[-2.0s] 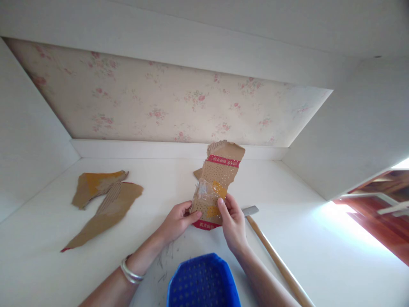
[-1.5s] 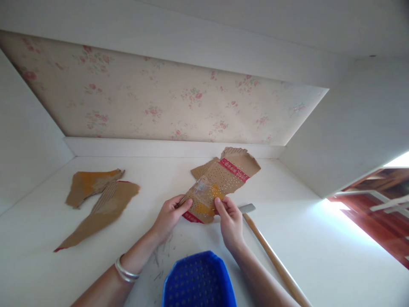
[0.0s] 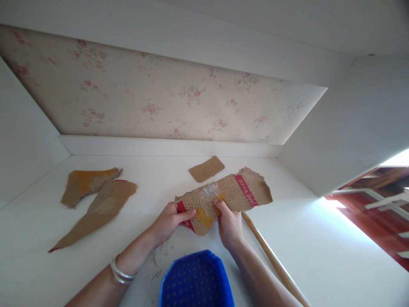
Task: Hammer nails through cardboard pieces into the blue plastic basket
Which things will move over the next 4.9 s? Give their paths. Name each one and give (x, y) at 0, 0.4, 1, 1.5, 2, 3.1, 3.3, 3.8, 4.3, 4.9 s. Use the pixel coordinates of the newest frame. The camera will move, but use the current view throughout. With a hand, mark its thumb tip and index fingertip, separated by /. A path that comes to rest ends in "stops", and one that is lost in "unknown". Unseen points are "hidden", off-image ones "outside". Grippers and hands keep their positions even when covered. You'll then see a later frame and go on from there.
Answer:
perforated cardboard piece with red tape: (222, 197) (221, 196) (224, 199) (226, 201) (226, 201) (213, 195) (212, 196) (207, 195) (222, 236) (227, 283)
left hand: (197, 211)/(202, 205) (192, 203)/(196, 195) (193, 204)/(198, 196) (197, 214)/(202, 203) (198, 216)/(203, 204) (177, 189)/(188, 186) (177, 188)/(187, 187) (176, 189)/(184, 187) (152, 245)/(152, 217) (161, 299)/(144, 258)
right hand: (216, 200)/(220, 191) (218, 199)/(217, 192) (213, 204)/(213, 200) (211, 204)/(215, 191) (211, 207)/(214, 194) (221, 200)/(216, 199) (219, 201)/(216, 199) (213, 201)/(211, 206) (265, 239)/(256, 237) (274, 287)/(259, 283)

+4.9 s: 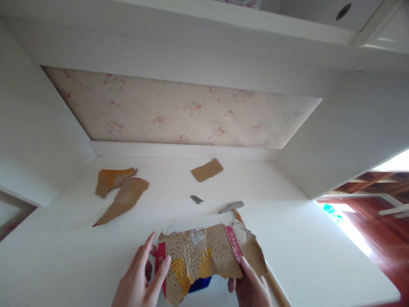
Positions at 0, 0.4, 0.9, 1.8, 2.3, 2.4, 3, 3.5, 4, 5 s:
perforated cardboard piece with red tape: (210, 253) (206, 247) (202, 241) (189, 238) (191, 237) (192, 237) (188, 235) (188, 232) (189, 232) (191, 227)
thin metal nail: hidden hidden hidden hidden (197, 183) (197, 188) (194, 233) (189, 234) (190, 234) (194, 233)
left hand: (166, 257)/(155, 233) (185, 281)/(189, 266) (197, 271)/(205, 257) (191, 266)/(195, 249) (189, 269)/(196, 249) (190, 270)/(197, 248) (188, 263)/(196, 245) (188, 263)/(195, 245) (187, 267)/(196, 246) (189, 235)/(196, 233)
right hand: (241, 258)/(233, 256) (293, 258)/(285, 257) (229, 201)/(226, 205) (194, 199)/(195, 195) (199, 183)/(196, 182) (200, 188)/(197, 189) (198, 230)/(193, 232) (195, 237)/(186, 240) (196, 236)/(187, 241) (196, 235)/(190, 246)

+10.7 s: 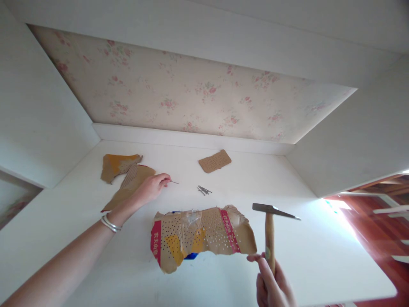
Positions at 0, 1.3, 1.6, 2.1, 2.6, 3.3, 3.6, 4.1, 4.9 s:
thin metal nail: (174, 182) (166, 214) (167, 214) (167, 216) (167, 217) hidden hidden hidden hidden
left hand: (169, 180)/(172, 182) (160, 219)/(164, 214) (153, 218)/(166, 218) (163, 217)/(162, 219) (162, 216)/(161, 222) (160, 219)/(172, 221) (165, 215)/(176, 217) (168, 216)/(172, 223) (200, 231)/(202, 228)

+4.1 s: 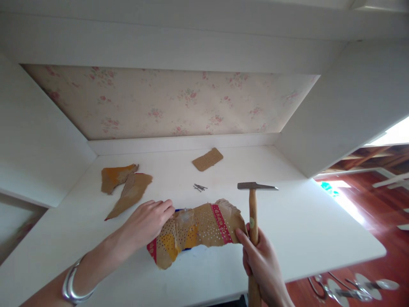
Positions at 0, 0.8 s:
left hand: (165, 213)/(170, 219) (193, 219)/(196, 218)

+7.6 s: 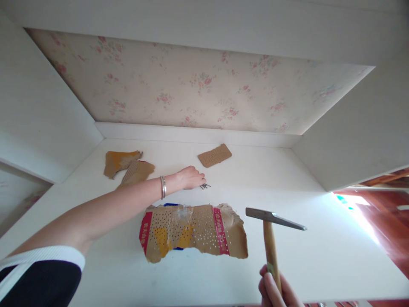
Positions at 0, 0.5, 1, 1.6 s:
thin metal nail: hidden hidden (198, 183) (188, 217)
left hand: (198, 180)/(199, 184) (202, 180)/(204, 184) (191, 188)/(200, 184) (188, 216)/(190, 217)

